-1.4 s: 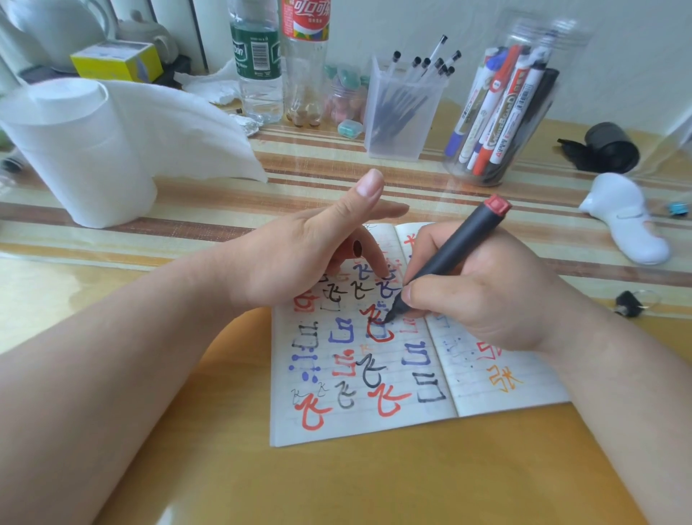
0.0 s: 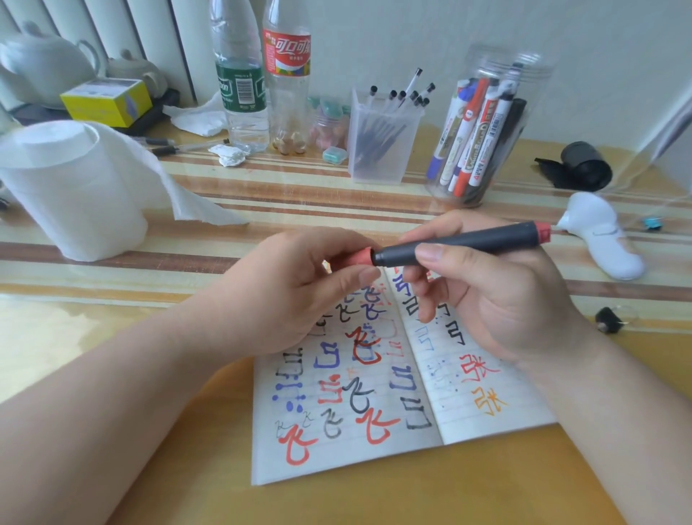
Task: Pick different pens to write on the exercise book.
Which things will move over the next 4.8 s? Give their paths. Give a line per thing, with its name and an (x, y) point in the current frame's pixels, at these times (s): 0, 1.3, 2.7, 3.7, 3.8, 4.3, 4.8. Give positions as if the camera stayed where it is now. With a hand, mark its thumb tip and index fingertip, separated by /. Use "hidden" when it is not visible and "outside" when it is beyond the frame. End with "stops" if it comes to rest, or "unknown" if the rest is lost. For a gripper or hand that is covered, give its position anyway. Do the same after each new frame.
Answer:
black-barrelled red marker: (460, 244) (382, 269) (382, 273) (395, 274) (399, 267) outside hidden
red marker cap: (355, 259) hidden hidden (385, 336) (387, 331) (475, 79) hidden
left hand: (372, 272)/(378, 253) (315, 199)/(306, 244) (335, 201)/(302, 279) (367, 220)/(360, 223) (350, 200)/(357, 217) (353, 211)/(396, 237) (371, 229)/(393, 253)
right hand: (417, 254)/(401, 244) (377, 273)/(385, 262) (374, 286)/(388, 270) (394, 257)/(400, 190) (400, 249)/(404, 183) outside (536, 36)/(537, 61)

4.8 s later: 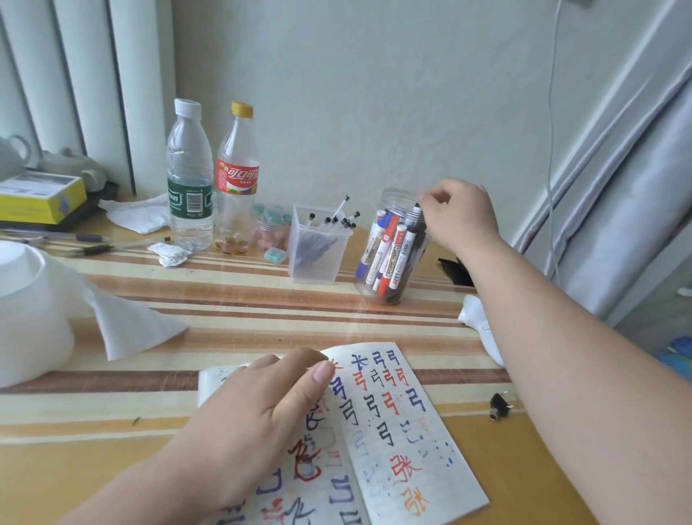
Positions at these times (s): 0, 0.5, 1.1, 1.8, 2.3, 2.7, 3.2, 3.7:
clear round jar of markers: (393, 248) (391, 246) (402, 262) (414, 258) stops
translucent square pen holder: (318, 246) (318, 246) (318, 246) (313, 243) (323, 263) (331, 262) stops
left hand: (316, 364)/(331, 368) (325, 365)/(331, 370) (330, 369)/(329, 370) (318, 356)/(304, 393) (323, 362)/(314, 379) (303, 360)/(298, 354) (297, 381)/(294, 391) (296, 375)/(301, 382)
right hand: (426, 194)/(429, 208) (383, 237)/(415, 229) (391, 242)/(427, 231) (299, 239)/(312, 234) (311, 246)/(334, 244) (320, 350)/(333, 325) (325, 404)/(344, 407) (327, 402)/(340, 404)

